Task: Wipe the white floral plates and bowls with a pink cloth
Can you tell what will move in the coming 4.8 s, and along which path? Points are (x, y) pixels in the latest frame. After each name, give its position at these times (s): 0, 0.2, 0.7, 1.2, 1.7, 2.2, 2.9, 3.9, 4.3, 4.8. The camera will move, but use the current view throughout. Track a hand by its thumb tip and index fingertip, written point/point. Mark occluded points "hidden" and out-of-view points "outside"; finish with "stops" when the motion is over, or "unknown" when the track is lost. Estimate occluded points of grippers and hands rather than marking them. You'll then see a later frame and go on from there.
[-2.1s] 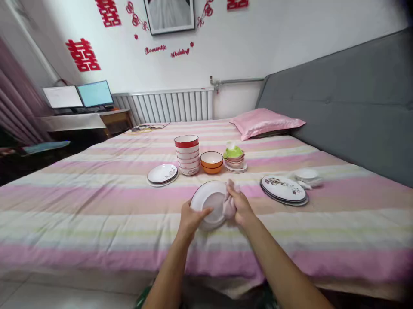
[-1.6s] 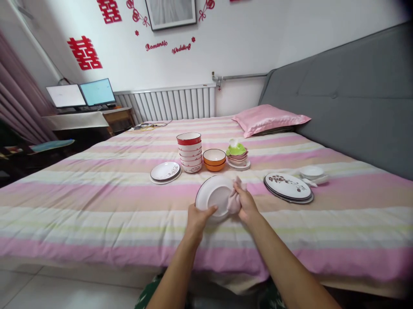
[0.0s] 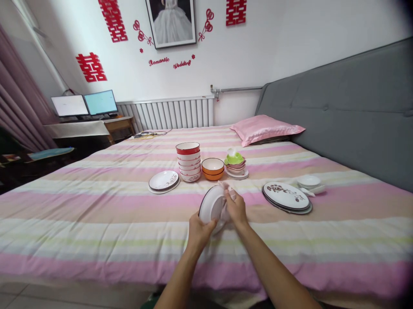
white floral plate: (212, 204) (211, 206) (216, 200) (206, 211) (211, 209) (204, 213) (200, 217) (204, 217) (197, 219) (189, 222)
pink cloth: (225, 203) (225, 193) (199, 217) (206, 206) (227, 207) (221, 209) (226, 205) (217, 208) (216, 221) (213, 225)
left hand: (217, 219)/(215, 211) (217, 219)/(215, 212) (210, 217)/(208, 209) (216, 220)/(214, 218) (216, 218)/(212, 211) (202, 210)/(192, 197) (197, 209)/(188, 199) (202, 210)/(194, 200) (193, 210)/(185, 203) (184, 215)/(176, 215)
right hand: (225, 189)/(222, 187) (222, 192)/(221, 184) (203, 223)/(190, 211) (207, 208)/(198, 198) (225, 187)/(221, 189) (216, 191)/(215, 197) (228, 187)/(223, 192) (209, 189)/(212, 202) (217, 196)/(212, 205) (212, 199)/(206, 208)

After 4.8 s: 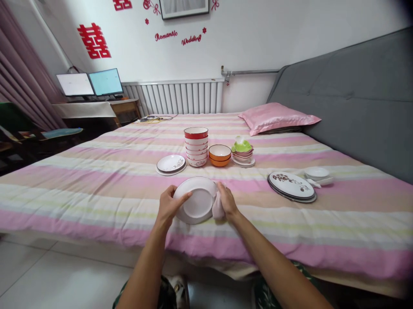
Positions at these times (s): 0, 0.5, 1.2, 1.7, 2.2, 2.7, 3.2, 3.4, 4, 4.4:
white floral plate: (196, 200) (201, 195) (212, 197) (212, 197) (214, 197) (218, 190) (213, 198) (213, 198) (212, 192) (224, 192)
pink cloth: (218, 204) (222, 196) (229, 192) (232, 188) (226, 180) (204, 198) (220, 180) (225, 181) (205, 211) (208, 193)
left hand: (192, 193)/(183, 193) (202, 193)/(198, 188) (211, 190)/(205, 188) (210, 190)/(204, 189) (200, 186)/(206, 189) (191, 187)/(208, 189) (196, 187)/(208, 191) (194, 187)/(207, 191) (189, 187)/(203, 191) (197, 186)/(210, 185)
right hand: (219, 181)/(211, 189) (224, 173)/(215, 176) (231, 180)/(232, 179) (237, 174)/(239, 175) (221, 182)/(222, 178) (204, 206)/(196, 200) (214, 181)/(214, 172) (219, 184)/(220, 176) (204, 213)/(205, 195) (206, 194)/(203, 181)

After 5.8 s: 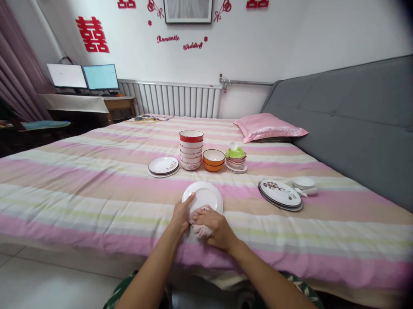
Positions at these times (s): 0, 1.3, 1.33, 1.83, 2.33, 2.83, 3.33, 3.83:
white floral plate: hidden (206, 205) (205, 205) (192, 191) (184, 186) (184, 188) (205, 203) (198, 193)
pink cloth: (201, 227) (219, 191) (219, 191) (210, 204) (186, 234) (222, 208) (212, 200) (197, 216)
right hand: (202, 233)/(193, 227) (214, 193)/(213, 181) (215, 193)/(214, 181) (206, 205)/(207, 188) (185, 236)/(180, 215) (212, 209)/(210, 195) (208, 204)/(209, 190) (198, 221)/(188, 209)

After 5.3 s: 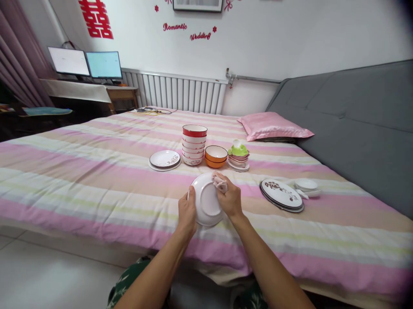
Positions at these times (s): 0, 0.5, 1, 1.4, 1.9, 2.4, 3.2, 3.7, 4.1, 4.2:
white floral plate: (208, 201) (187, 186) (187, 184) (205, 193) (210, 182) (204, 195) (211, 192) (209, 201) (203, 195) (204, 195)
pink cloth: (220, 184) (207, 199) (199, 208) (228, 181) (197, 198) (220, 177) (236, 189) (235, 181) (236, 177) (236, 177)
left hand: (193, 185)/(200, 188) (162, 184)/(177, 177) (164, 184)/(179, 177) (183, 183)/(192, 181) (197, 188)/(204, 192) (183, 185)/(198, 187) (197, 185)/(202, 182) (207, 195)/(204, 191) (198, 186)/(196, 188) (199, 186)/(198, 189)
right hand: (217, 185)/(214, 173) (204, 200)/(202, 187) (197, 210)/(194, 195) (223, 181)/(225, 171) (196, 197)/(188, 185) (214, 180)/(212, 170) (227, 181)/(228, 182) (225, 178)/(222, 177) unknown

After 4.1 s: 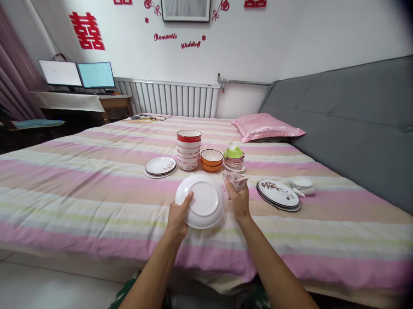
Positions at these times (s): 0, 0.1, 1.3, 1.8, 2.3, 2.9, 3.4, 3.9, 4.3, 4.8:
white floral plate: (200, 201) (201, 202) (199, 202) (184, 192) (199, 189) (194, 184) (202, 200) (200, 195) (192, 189) (195, 191)
pink cloth: (231, 182) (231, 181) (204, 193) (194, 212) (191, 215) (217, 196) (226, 186) (225, 193) (220, 193) (227, 190)
left hand: (194, 192)/(193, 194) (195, 192)/(194, 195) (184, 191)/(197, 193) (161, 190)/(173, 187) (185, 192)/(199, 189) (171, 189)/(181, 181) (180, 187)/(189, 185) (186, 192)/(190, 187) (194, 197)/(183, 185) (198, 199)/(189, 189)

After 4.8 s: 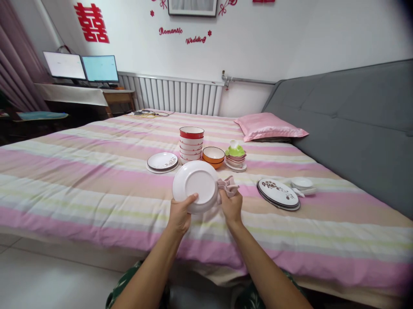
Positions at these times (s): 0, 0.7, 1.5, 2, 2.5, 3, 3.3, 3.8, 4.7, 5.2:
white floral plate: (196, 186) (205, 197) (204, 201) (211, 195) (211, 192) (213, 201) (203, 192) (208, 196) (203, 189) (194, 184)
pink cloth: (228, 186) (222, 196) (216, 193) (235, 175) (240, 181) (240, 180) (246, 179) (218, 189) (202, 207) (211, 191)
left hand: (199, 194)/(190, 183) (217, 211)/(214, 206) (211, 208)/(206, 213) (204, 207)/(218, 202) (196, 190)/(189, 181) (206, 205)/(207, 201) (205, 201)/(205, 196) (213, 198)/(215, 196) (187, 185)/(207, 190) (180, 183)/(191, 181)
right hand: (221, 187)/(221, 187) (218, 193)/(216, 183) (211, 192)/(209, 182) (229, 174)/(223, 176) (226, 184)/(224, 180) (230, 179)/(223, 180) (242, 176)/(241, 174) (213, 190)/(216, 176) (200, 215)/(191, 203) (208, 198)/(207, 184)

